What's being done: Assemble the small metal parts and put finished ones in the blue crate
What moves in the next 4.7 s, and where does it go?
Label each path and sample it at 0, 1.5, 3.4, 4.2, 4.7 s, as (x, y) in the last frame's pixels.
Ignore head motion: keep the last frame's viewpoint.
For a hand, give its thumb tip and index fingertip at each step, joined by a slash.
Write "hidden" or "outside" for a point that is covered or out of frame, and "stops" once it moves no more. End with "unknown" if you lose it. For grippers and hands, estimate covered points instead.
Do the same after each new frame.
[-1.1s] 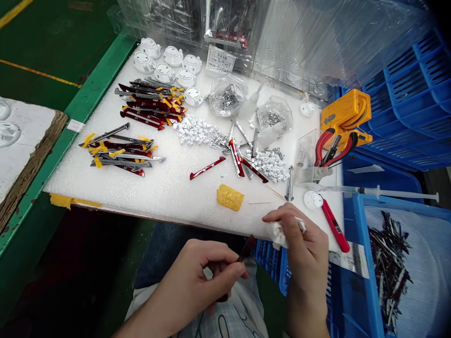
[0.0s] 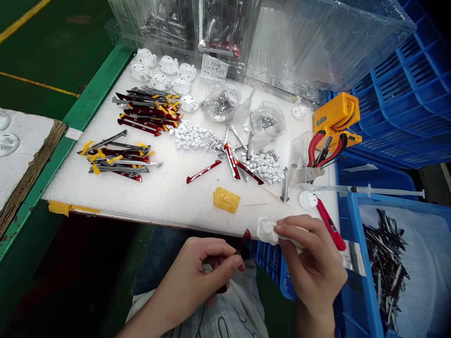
white cloth: (270, 231) (353, 143) (308, 160) stops
dark red metal strip: (237, 253) (229, 226) (207, 225) (233, 228) (240, 236)
left hand: (246, 259)/(241, 280) (248, 231)/(233, 251) (213, 229)/(222, 243) (246, 222)/(246, 237) (248, 223)/(247, 243)
right hand: (277, 232)/(269, 231) (352, 140)/(363, 136) unknown

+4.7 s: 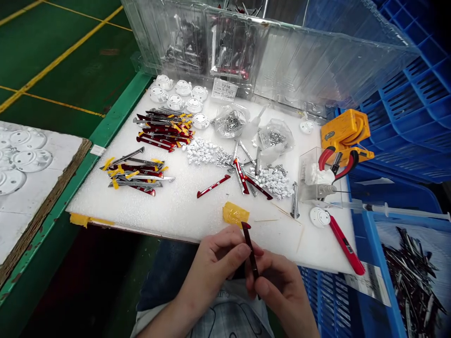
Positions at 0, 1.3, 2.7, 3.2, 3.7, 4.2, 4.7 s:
dark red metal strip: (252, 255) (246, 270) (231, 259) (223, 238) stops
wooden toothpick: (266, 221) (266, 221) (266, 221) (275, 224) (243, 213) (246, 212) (251, 235)
left hand: (260, 242)/(259, 263) (245, 261)/(255, 255) (225, 250)/(240, 262) (222, 236)/(233, 245) (221, 236)/(230, 245) stops
right hand: (254, 284)/(243, 296) (257, 271)/(257, 264) (265, 239)/(257, 242) (275, 223)/(270, 227) (249, 213)/(242, 217) (251, 211)/(245, 216) (251, 231)/(247, 236)

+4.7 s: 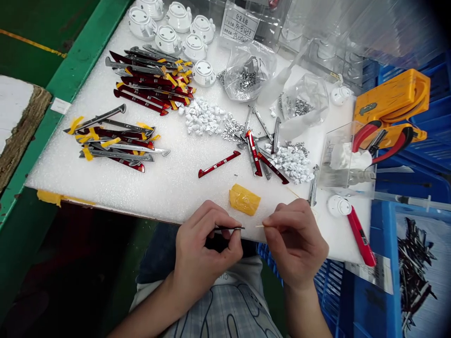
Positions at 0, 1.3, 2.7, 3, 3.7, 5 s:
dark red metal strip: (229, 228) (228, 228) (223, 227) (226, 226) (224, 228) (258, 256)
wooden toothpick: (263, 225) (251, 227) (287, 206) stops
thin metal rod: (368, 177) (368, 177) (415, 199) (324, 225) (275, 225) (422, 208)
left hand: (225, 224)/(237, 234) (224, 223)/(236, 234) (225, 221)/(235, 234) (226, 223)/(235, 234) (224, 224)/(235, 235) (246, 242)/(268, 261)
right hand: (262, 220)/(258, 226) (254, 223)/(250, 229) (447, 172)/(415, 182) outside/(397, 222) (335, 215)/(310, 224) (430, 222)/(424, 224)

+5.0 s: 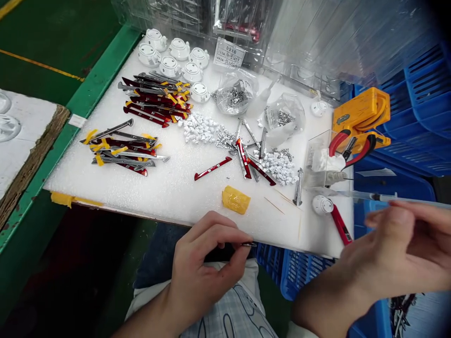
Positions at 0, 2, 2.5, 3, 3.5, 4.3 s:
dark red metal strip: (244, 244) (262, 254) hidden hidden hidden hidden
red metal strip with silver marks: (213, 168) (213, 168) (212, 166) (248, 228) (266, 236) (264, 227)
thin metal rod: (373, 199) hidden (346, 179) stops
left hand: (235, 234)/(251, 247) (262, 242)/(264, 245) (201, 168)/(206, 169) (225, 218)/(237, 228) (214, 180)/(223, 179) (226, 148)/(237, 151)
right hand: (379, 210)/(378, 213) (260, 254)/(255, 250) unknown

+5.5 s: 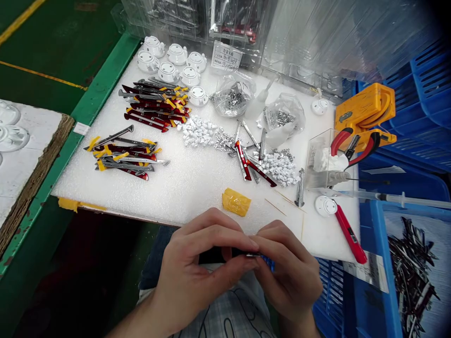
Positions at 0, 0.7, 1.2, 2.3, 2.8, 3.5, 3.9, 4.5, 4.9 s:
red metal strip with silver marks: (251, 254) (253, 250) (254, 249) (259, 248) (251, 253) (249, 259) (235, 236) (228, 229) (227, 227)
wooden toothpick: (275, 207) (275, 207) (275, 207) (275, 207) (275, 207) (275, 207) (275, 207) (279, 203) (237, 199)
left hand: (263, 246)/(263, 256) (247, 240)/(243, 258) (231, 241)/(236, 254) (251, 253)/(246, 245) (263, 248)/(250, 255) (274, 253)/(257, 262) (246, 235)/(240, 245) (239, 229)/(234, 239) (242, 232)/(239, 239)
right hand: (249, 249)/(233, 237) (260, 247)/(259, 251) (262, 253)/(263, 252) (256, 249)/(248, 252) (251, 251)/(239, 253) (244, 258)/(244, 254) (288, 219)/(283, 220) (278, 204)/(273, 210) (246, 199)/(238, 203)

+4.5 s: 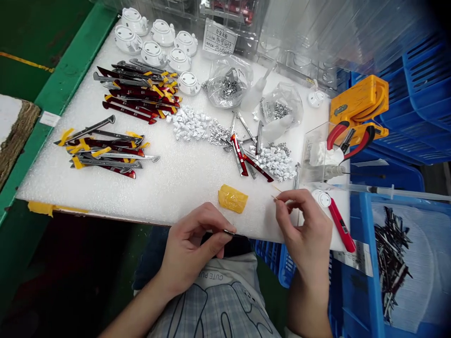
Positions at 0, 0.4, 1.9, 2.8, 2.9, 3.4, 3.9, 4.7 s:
wooden toothpick: (276, 199) (233, 196) (238, 231) (243, 232) (258, 215) (232, 196) (232, 196) (243, 231)
left hand: (238, 229)/(233, 239) (241, 232)/(237, 238) (247, 230)/(242, 238) (244, 231)/(241, 237) (245, 232)/(241, 238) (249, 230)/(238, 240) (248, 229)/(238, 239) (243, 230)/(239, 237)
right hand: (275, 199)/(270, 205) (243, 196)/(235, 200) (254, 223)/(242, 233) (259, 223)/(249, 230) (265, 209)/(257, 214) (243, 196)/(236, 198) (243, 196)/(234, 198) (260, 222)/(249, 230)

